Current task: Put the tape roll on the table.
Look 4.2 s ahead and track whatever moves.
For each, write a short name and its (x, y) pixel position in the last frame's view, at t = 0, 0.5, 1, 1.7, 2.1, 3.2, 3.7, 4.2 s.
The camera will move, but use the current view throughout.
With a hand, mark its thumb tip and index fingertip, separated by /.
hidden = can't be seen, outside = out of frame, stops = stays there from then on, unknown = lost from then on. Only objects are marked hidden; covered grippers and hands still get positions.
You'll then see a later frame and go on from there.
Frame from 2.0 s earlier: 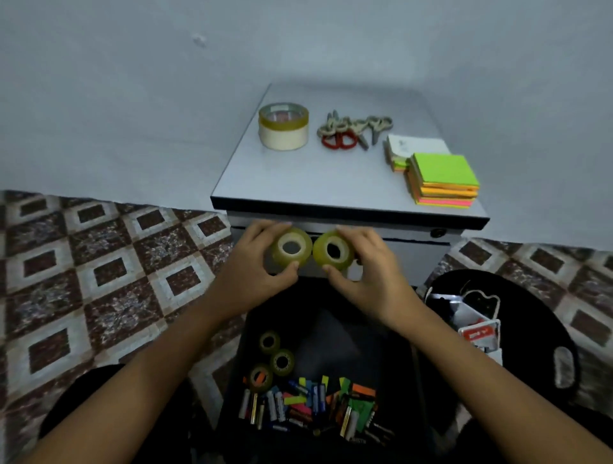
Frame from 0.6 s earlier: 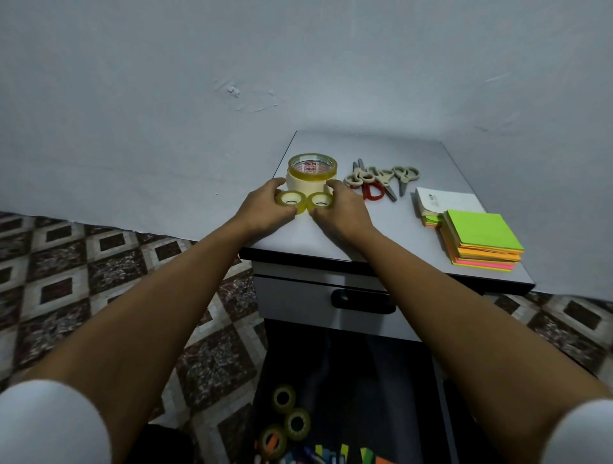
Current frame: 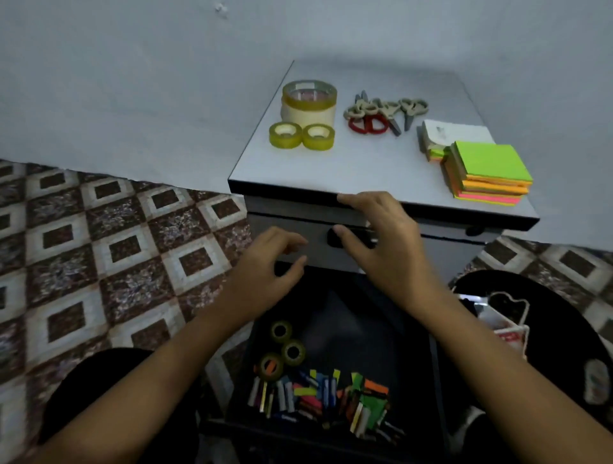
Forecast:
small yellow tape roll: (293, 352) (296, 353) (302, 339) (263, 299) (268, 300) (293, 184) (285, 118) (289, 121)
small yellow tape roll: (281, 331) hidden hidden (278, 331) (287, 332) (355, 178) (329, 121) (321, 128)
left hand: (305, 254)/(305, 244) (302, 362)/(302, 329) (300, 353)/(301, 321) (265, 313)/(264, 280) (269, 315)/(270, 280) (306, 205)/(297, 157) (293, 131)/(277, 87) (303, 128)/(289, 97)
right hand: (337, 223)/(339, 199) (335, 350)/(338, 337) (339, 347)/(338, 330) (274, 340)/(285, 311) (279, 342)/(291, 320) (348, 193)/(363, 155) (324, 129)/(335, 105) (316, 127)/(328, 109)

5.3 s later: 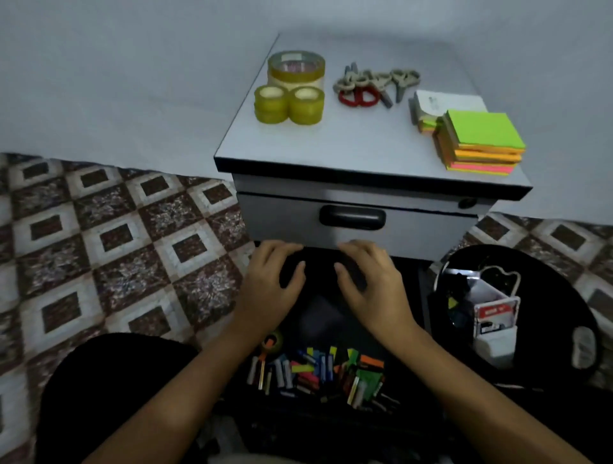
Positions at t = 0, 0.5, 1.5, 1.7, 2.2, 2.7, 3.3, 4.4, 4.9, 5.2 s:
small yellow tape roll: (271, 342) hidden hidden hidden (310, 305) (301, 305) (300, 214) (270, 86) stops
small yellow tape roll: hidden hidden (322, 275) (333, 293) (333, 296) (334, 301) (349, 196) (310, 85) stops
left hand: (301, 259)/(299, 248) (296, 326)/(292, 304) (290, 342)/(289, 317) (285, 344)/(288, 320) (311, 312)/(310, 290) (305, 319)/(296, 293) (308, 229)/(293, 191) (283, 97)/(255, 70) (280, 99)/(260, 80) (276, 96)/(236, 54)
right hand: (338, 262)/(336, 242) (317, 302)/(322, 283) (311, 305)/(317, 280) (325, 330)/(331, 313) (331, 308)/(339, 282) (328, 313)/(341, 289) (335, 214)/(360, 171) (303, 100)/(321, 72) (298, 99)/(312, 84) (312, 104)/(338, 69)

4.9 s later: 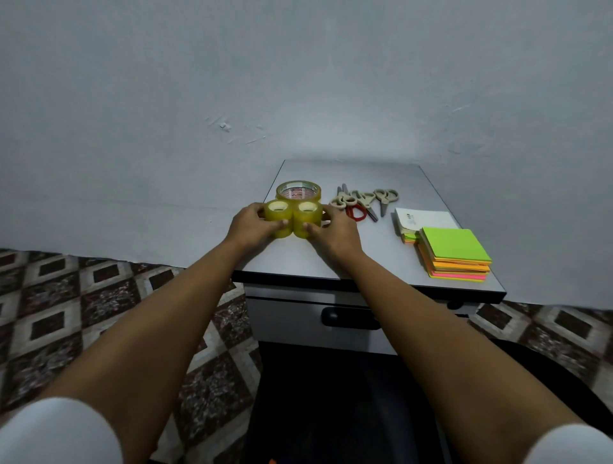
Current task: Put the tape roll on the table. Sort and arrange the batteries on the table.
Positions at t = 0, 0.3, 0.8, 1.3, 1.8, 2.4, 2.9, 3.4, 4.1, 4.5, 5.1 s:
pair of blue batteries: hidden hidden outside outside outside (314, 452) outside outside (319, 445) (325, 447) (345, 371)
brown and blue battery pair: hidden hidden outside outside outside outside (373, 452) outside outside outside (380, 357)
left hand: (286, 222)/(270, 206) (284, 223)/(254, 193) (319, 393)/(312, 365) (326, 454)/(328, 445) outside (317, 457)/(313, 452) outside outside (322, 445)/(325, 439) (329, 448)/(332, 441) (348, 371)/(351, 360)
right hand: (301, 223)/(312, 210) (312, 229)/(332, 201) (354, 384)/(357, 351) outside/(348, 455) outside outside (373, 431)/(376, 437) outside outside outside (375, 354)/(371, 344)

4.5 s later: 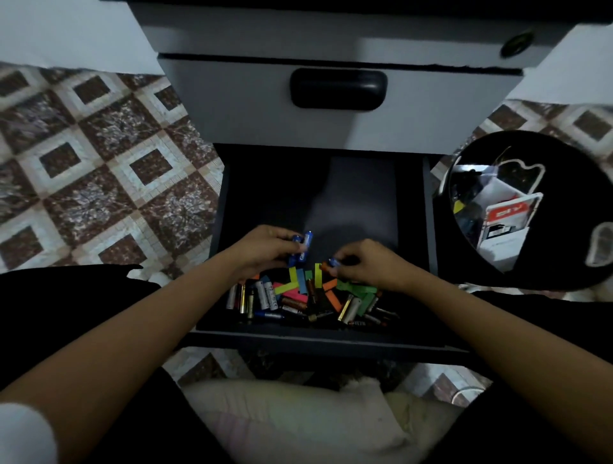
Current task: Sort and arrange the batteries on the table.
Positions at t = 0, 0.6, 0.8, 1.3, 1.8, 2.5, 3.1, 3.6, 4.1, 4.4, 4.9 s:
pair of blue batteries: (301, 248) (321, 154) (350, 18) outside outside outside outside outside outside outside hidden
brown and blue battery pair: (332, 263) (377, 131) outside outside outside outside outside outside outside outside hidden
left hand: (305, 249)/(309, 243) (325, 157)/(331, 141) (360, 27)/(365, 15) outside outside outside outside outside (354, 16)/outside (296, 202)/(298, 177) (282, 280)/(286, 277)
right hand: (328, 270)/(332, 271) (371, 126)/(364, 114) outside outside outside outside outside outside outside (345, 203)/(339, 175) (328, 287)/(324, 279)

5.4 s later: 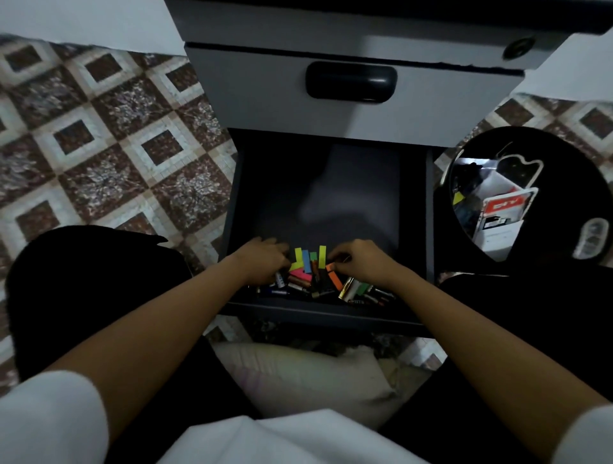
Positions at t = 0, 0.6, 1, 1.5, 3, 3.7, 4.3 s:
white and orange battery pair: hidden (286, 251) (289, 252) (303, 275) (307, 231) (365, 81) outside
white and gold battery pair: (349, 289) (349, 289) (350, 287) (352, 267) (345, 273) (426, 59) outside
left hand: (278, 272)/(290, 263) (285, 250)/(290, 241) (289, 253)/(292, 246) (303, 275)/(301, 273) (311, 233)/(312, 231) (375, 76)/(379, 69) outside
right hand: (331, 264)/(327, 258) (349, 277)/(345, 278) (355, 280)/(340, 271) (346, 269)/(348, 263) (340, 274)/(343, 276) (414, 61)/(417, 67) outside

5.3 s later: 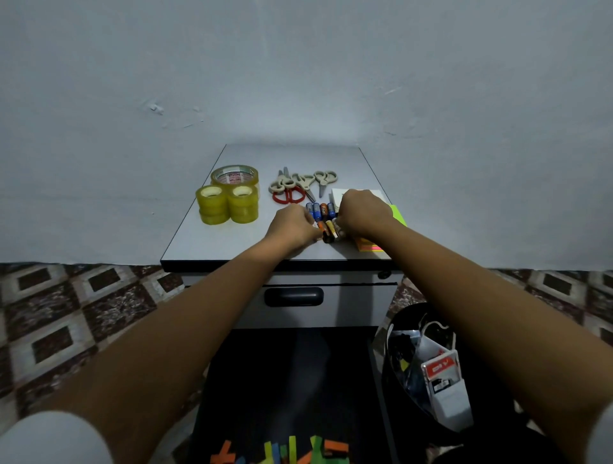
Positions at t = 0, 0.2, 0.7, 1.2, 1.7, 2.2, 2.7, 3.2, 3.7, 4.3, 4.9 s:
grey batteries: hidden hidden hidden hidden hidden outside outside outside (243, 461) outside outside
dark battery: hidden hidden hidden hidden hidden hidden outside outside outside (286, 453) outside
left hand: (319, 229)/(313, 224) (319, 230)/(313, 219) (328, 236)/(323, 221) (335, 234)/(331, 222) (335, 234)/(328, 216) (297, 315)/(292, 302) (277, 426)/(277, 415) outside (248, 462)/(243, 459) outside outside
right hand: (344, 213)/(348, 209) (342, 210)/(340, 209) (351, 248)/(355, 241) (355, 254)/(356, 240) (354, 251)/(352, 236) (321, 305)/(320, 292) (296, 432)/(290, 421) (295, 446)/(289, 434) outside (289, 463)/(289, 457) outside

